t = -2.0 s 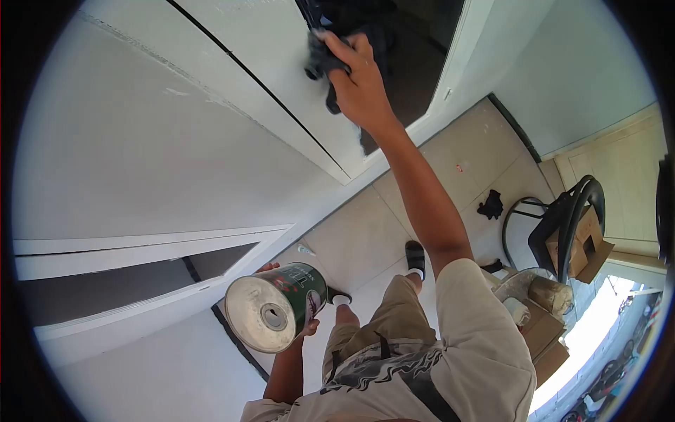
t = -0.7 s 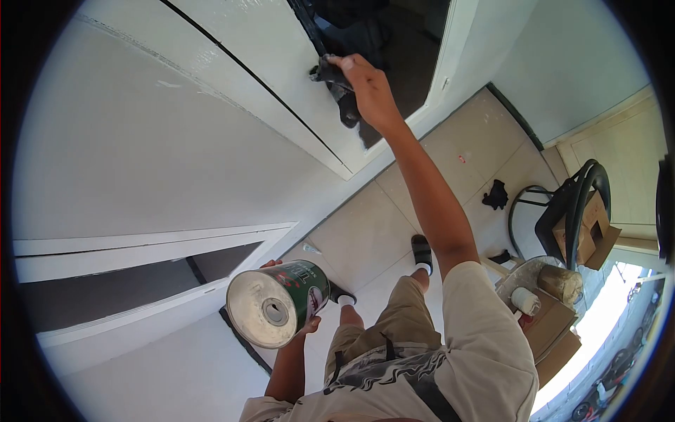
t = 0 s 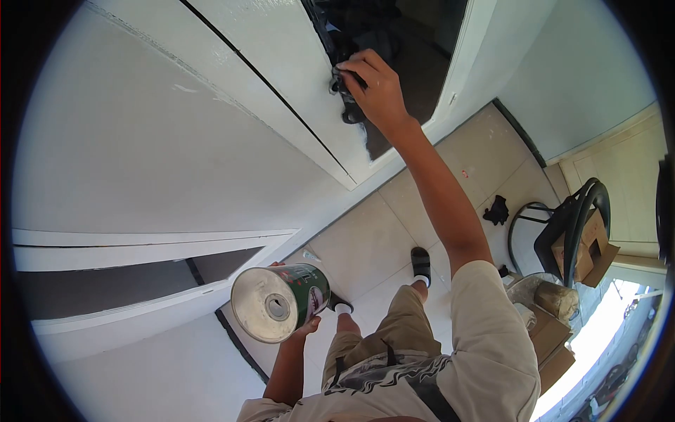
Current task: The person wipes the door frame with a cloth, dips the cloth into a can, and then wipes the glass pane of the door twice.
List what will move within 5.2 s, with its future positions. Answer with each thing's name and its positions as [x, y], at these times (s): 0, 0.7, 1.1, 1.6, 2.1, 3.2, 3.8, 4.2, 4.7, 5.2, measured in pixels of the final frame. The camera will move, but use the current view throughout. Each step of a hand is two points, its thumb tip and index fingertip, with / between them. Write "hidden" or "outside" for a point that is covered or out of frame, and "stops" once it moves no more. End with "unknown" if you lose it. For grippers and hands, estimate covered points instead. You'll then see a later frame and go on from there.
green metal thinner can: [280, 302] [276, 299] [269, 302] [262, 306] [264, 305] [264, 303] [274, 296] [274, 299] [274, 296] [269, 304]
dark paint-stained cloth: [346, 93] [346, 93] [344, 92] [344, 89] [345, 95] [343, 93] [357, 126] [355, 116] [343, 78] [324, 22]
left hand: [322, 322]/[263, 274] [321, 319]/[258, 268] [316, 317]/[251, 270] [310, 317]/[240, 271] [313, 323]/[243, 270] [308, 324]/[242, 275] [317, 321]/[252, 267] [313, 307]/[252, 274] [317, 318]/[254, 272] [308, 322]/[254, 279]
right hand: [341, 72]/[343, 65] [339, 64]/[340, 59] [339, 63]/[341, 57] [341, 62]/[341, 57] [342, 72]/[342, 66] [345, 78]/[345, 74] [359, 111]/[358, 108] [358, 104]/[357, 100] [348, 75]/[350, 72] [331, 1]/outside

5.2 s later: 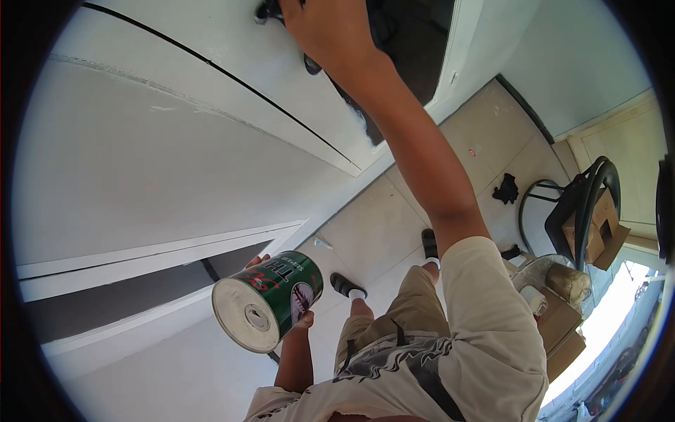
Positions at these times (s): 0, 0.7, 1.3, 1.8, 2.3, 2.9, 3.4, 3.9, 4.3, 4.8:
green metal thinner can: [268, 300] [264, 303] [266, 316] [267, 316] [275, 290] [277, 291] [270, 295] [270, 303] [268, 308] [264, 296]
dark paint-stained cloth: [281, 19] [297, 34] [348, 117] [344, 112] [353, 122] [357, 121] [350, 107] [363, 102] [366, 105] [373, 84]
left hand: [305, 316]/[253, 275] [304, 317]/[251, 276] [279, 318]/[279, 302] [280, 320]/[285, 303] [313, 307]/[257, 270] [325, 311]/[255, 275] [306, 310]/[245, 277] [308, 314]/[247, 277] [314, 306]/[255, 270] [314, 307]/[255, 267]
right hand: outside [301, 15]/[301, 12] [352, 104]/[351, 101] [348, 97]/[346, 93] [356, 107]/[354, 105] [359, 112]/[358, 109] [355, 98]/[354, 95] [368, 85]/[368, 82] [375, 83]/[376, 80] [384, 65]/[385, 61]

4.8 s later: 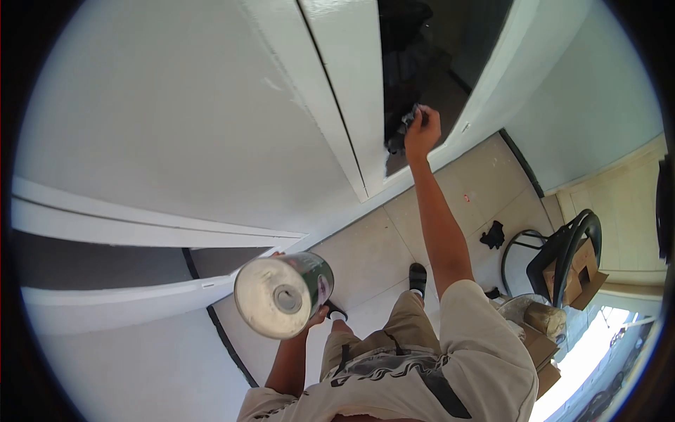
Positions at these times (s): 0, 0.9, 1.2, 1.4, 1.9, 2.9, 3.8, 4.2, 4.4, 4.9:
green metal thinner can: [283, 293] [282, 339] [303, 374] [310, 348] [290, 370] [243, 379] [221, 398] [247, 350] [240, 361] [287, 383]
dark paint-stained cloth: [407, 124] [452, 332] [402, 421] outside outside outside outside outside outside outside
left hand: [330, 309]/[276, 265] [268, 363]/[280, 314] [293, 396]/[296, 344] [306, 383]/[307, 332] [286, 393]/[272, 333] [196, 347]/[223, 334] [175, 356]/[202, 348] [273, 387]/[260, 350] [266, 398]/[256, 368] [299, 409]/[304, 400]
right hand: [420, 110]/[421, 107] [479, 336]/[482, 333] outside outside outside outside outside outside outside outside

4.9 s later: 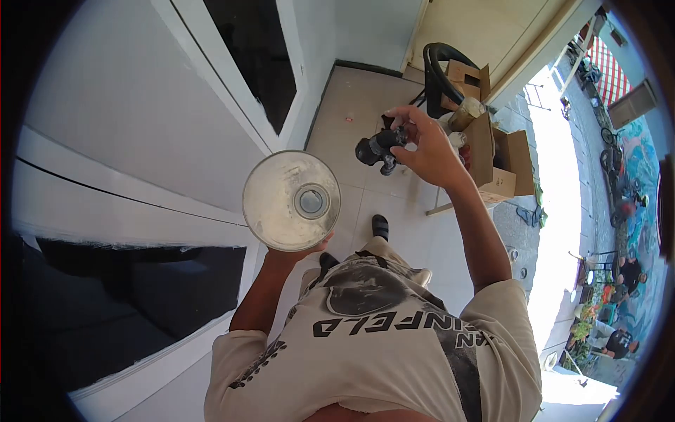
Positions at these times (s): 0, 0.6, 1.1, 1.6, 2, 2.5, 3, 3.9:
green metal thinner can: [291, 202] [352, 178] [349, 153] [272, 141] [238, 140] [207, 111] [199, 76] [191, 97]
dark paint-stained cloth: [381, 147] [426, 155] [404, 130] [349, 98] [299, 14] hidden hidden hidden
left hand: [330, 236]/[314, 202] [382, 213]/[360, 172] [387, 177]/[339, 145] [319, 159]/[275, 134] [284, 147]/[246, 132] [251, 102]/[208, 106] [238, 67]/[193, 79] [232, 85]/[185, 101]
right hand: [395, 150]/[388, 119] [439, 144]/[437, 136] [420, 113]/[419, 115] [361, 73]/[355, 77] outside unknown

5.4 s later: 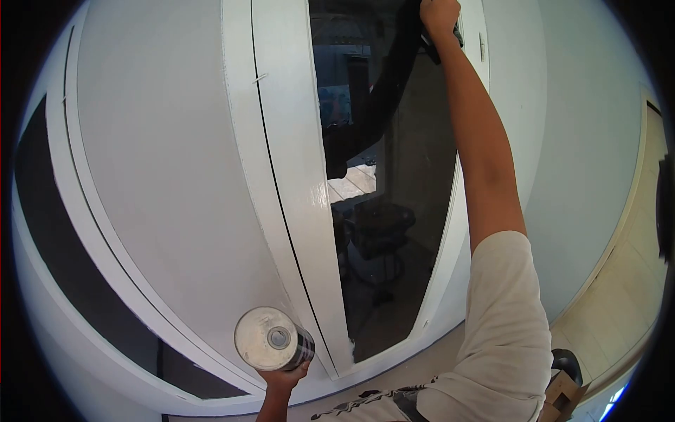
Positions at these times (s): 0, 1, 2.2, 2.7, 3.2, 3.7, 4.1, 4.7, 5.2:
green metal thinner can: [273, 339] [276, 349] [262, 368] [244, 368] [249, 371] [257, 375] [260, 371] [270, 370] [269, 368]
dark paint-stained cloth: [430, 44] [388, 188] [373, 353] [362, 313] [345, 362] [336, 377] [327, 377] [302, 374] [274, 377]
left hand: [307, 363]/[263, 337] [308, 371]/[269, 345] [279, 388]/[277, 365] [262, 397]/[262, 372] [266, 400]/[266, 375] [277, 407]/[282, 387] [271, 399]/[278, 379] [275, 399]/[266, 361] [270, 394]/[259, 352]
right hand: outside [376, 205]/[370, 183] [384, 334]/[387, 333] [373, 309]/[372, 307] [352, 355]/[358, 345] [341, 368]/[345, 360] [333, 368]/[336, 362] [307, 355]/[305, 348] [271, 363]/[270, 353]

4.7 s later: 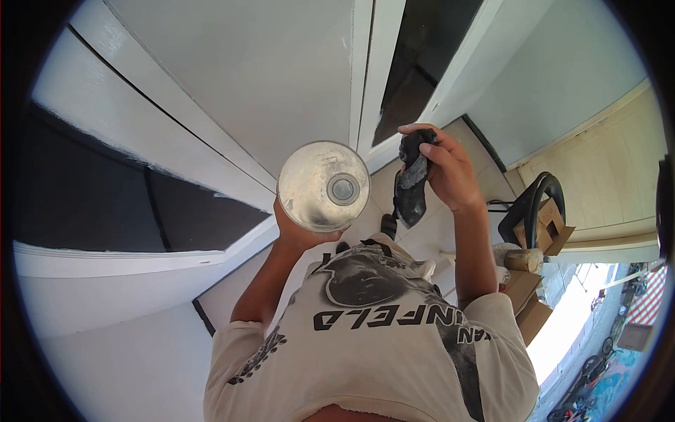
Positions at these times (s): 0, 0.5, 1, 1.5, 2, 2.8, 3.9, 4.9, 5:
green metal thinner can: [323, 187] [335, 184] [333, 179] [329, 178] [326, 176] [324, 177] [299, 219] [316, 186] [316, 179]
dark paint-stained cloth: [412, 177] [411, 199] [380, 185] [377, 184] [375, 184] [360, 188] [355, 220] [366, 185] [362, 186]
left hand: [343, 230]/[312, 175] [346, 227]/[310, 163] [338, 216]/[300, 162] [333, 216]/[299, 162] [333, 214]/[298, 160] [335, 212]/[291, 162] [251, 190]/[250, 172] [332, 218]/[274, 168] [328, 217]/[273, 166]
right hand: [419, 142]/[405, 132] [392, 172]/[386, 153] [366, 168]/[365, 157] [358, 164]/[367, 161] [359, 161]/[361, 157] [367, 181]/[356, 169] [352, 246]/[334, 230] [353, 172]/[342, 150] [349, 170]/[342, 151]

